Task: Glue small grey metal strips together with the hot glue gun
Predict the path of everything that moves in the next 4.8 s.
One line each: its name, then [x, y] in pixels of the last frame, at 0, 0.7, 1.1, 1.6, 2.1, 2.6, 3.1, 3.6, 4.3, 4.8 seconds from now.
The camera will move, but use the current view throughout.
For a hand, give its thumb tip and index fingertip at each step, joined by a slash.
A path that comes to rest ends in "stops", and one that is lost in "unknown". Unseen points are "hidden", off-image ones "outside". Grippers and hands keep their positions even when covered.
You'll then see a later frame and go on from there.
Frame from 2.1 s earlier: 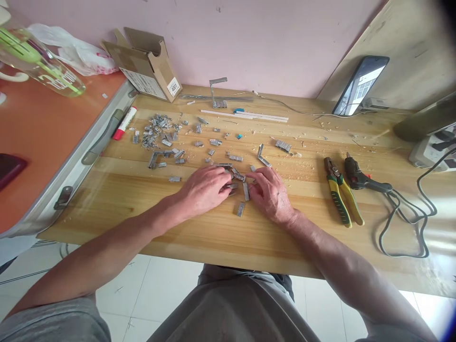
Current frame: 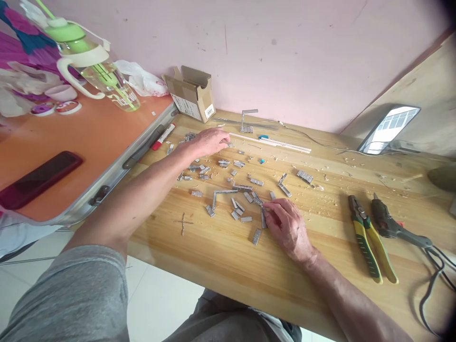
L-shaped grey metal strip assembly: [184, 170] [184, 170] [184, 170] [184, 170] [184, 170] [176, 171] [188, 169] [235, 190] [212, 193] [207, 195]
left hand: [225, 145]/[228, 144] [219, 156]/[222, 156] [196, 142]/[199, 141] [202, 142]/[205, 141] [197, 162]/[199, 157] [183, 168]/[182, 166] [194, 169]/[192, 165] [233, 199]/[231, 187] [228, 192]/[228, 187] [232, 197]/[231, 195]
right hand: [268, 211]/[262, 208] [267, 212]/[261, 208] [267, 211]/[262, 208] [267, 211]/[262, 208] [267, 211]/[262, 208] [267, 211]/[262, 208] [256, 214]/[253, 208] [225, 200]/[228, 202] [232, 188]/[234, 190] [230, 187]/[232, 191]

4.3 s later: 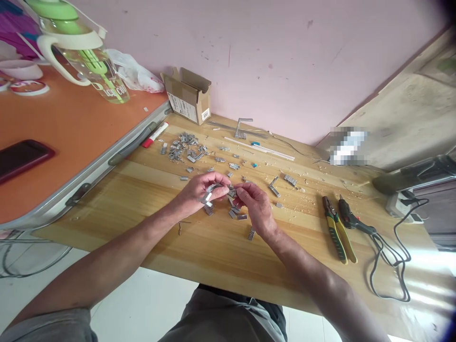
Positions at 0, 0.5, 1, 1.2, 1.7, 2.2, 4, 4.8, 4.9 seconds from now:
L-shaped grey metal strip assembly: [214, 192] [209, 193] [214, 200] [211, 203] [213, 218] [217, 230] [198, 197] [218, 243] [209, 224]
left hand: [231, 190]/[228, 186] [235, 195]/[231, 194] [235, 199]/[237, 195] [234, 203]/[236, 200] [238, 217]/[239, 213] [240, 221]/[249, 220] [209, 187]/[211, 175] [251, 249]/[248, 224] [235, 227]/[232, 212]
right hand: [235, 187]/[233, 189] [232, 186]/[232, 190] [232, 194]/[234, 191] [233, 203]/[234, 196] [266, 217]/[262, 214] [242, 220]/[244, 219] [275, 232]/[270, 227] [249, 232]/[246, 217] [245, 220]/[242, 214]

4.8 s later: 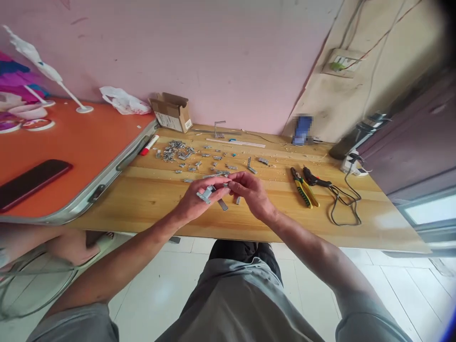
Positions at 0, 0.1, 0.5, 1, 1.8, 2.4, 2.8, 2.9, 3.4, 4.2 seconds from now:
L-shaped grey metal strip assembly: [209, 192] [201, 185] [164, 164] [200, 166] [201, 168] [170, 171] [167, 172] [166, 172] [162, 174] [162, 174]
left hand: [230, 190]/[229, 184] [219, 183]/[218, 181] [180, 167]/[177, 170] [207, 173]/[209, 173] [201, 173]/[201, 180] [172, 169]/[173, 173] [176, 170]/[178, 170] [178, 173]/[180, 174] [200, 184]/[204, 183] [202, 179]/[204, 184]
right hand: [228, 182]/[227, 182] [227, 181]/[226, 183] [206, 191]/[203, 194] [199, 170]/[198, 159] [203, 164]/[203, 163] [207, 164]/[207, 164] [199, 174]/[196, 173] [205, 176]/[202, 175] [236, 197]/[229, 196] [235, 204]/[231, 205]

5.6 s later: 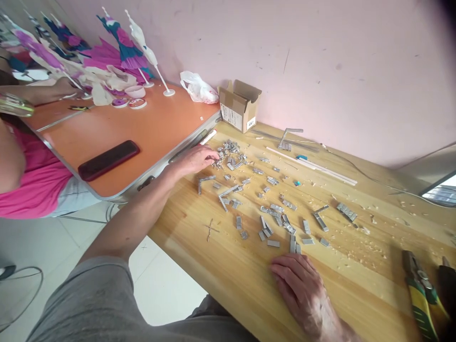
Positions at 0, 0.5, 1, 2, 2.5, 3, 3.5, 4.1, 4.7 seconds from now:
long L-shaped grey metal strip: [227, 193] [227, 193] [227, 193] [227, 193] [227, 193] [231, 191] [231, 174] stops
L-shaped grey metal strip assembly: [204, 181] [204, 181] [204, 181] [204, 181] [215, 180] hidden hidden hidden hidden
left hand: [213, 160]/[218, 160] [217, 155]/[225, 158] [226, 145]/[231, 142] [235, 147]/[236, 139] [217, 180]/[218, 179] [230, 194]/[223, 195] [210, 234]/[210, 221] [216, 222]/[211, 226] [258, 144]/[259, 146]

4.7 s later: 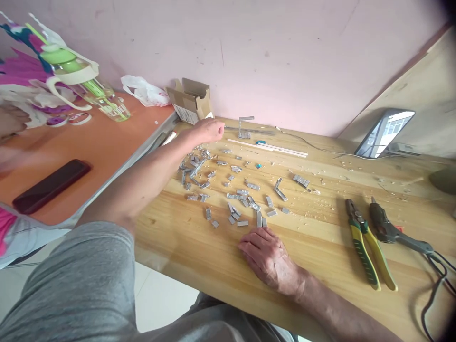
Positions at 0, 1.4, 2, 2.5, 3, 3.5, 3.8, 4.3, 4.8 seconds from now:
black hot glue gun: [385, 227] [385, 227] [380, 229] [431, 235] [338, 258] [313, 250] [323, 245] [316, 243] [300, 243]
short L-shaped grey metal strip: [279, 189] [279, 189] [277, 190] [280, 217] [278, 232] [271, 227] [274, 225] [271, 227] [269, 226]
left hand: [218, 137]/[219, 138] [260, 192]/[261, 187] [275, 188]/[273, 184] [273, 218]/[272, 214] [269, 231]/[272, 230] [266, 227]/[269, 226] [269, 228]/[269, 223] [268, 229]/[270, 227] [268, 229]/[268, 223]
right hand: [245, 249]/[239, 250] [397, 245]/[389, 237] [395, 243]/[383, 225] [415, 251]/[417, 236] [337, 267]/[337, 258] [314, 261]/[314, 254] [325, 255]/[326, 252] [317, 254]/[319, 251] [308, 254]/[306, 248]

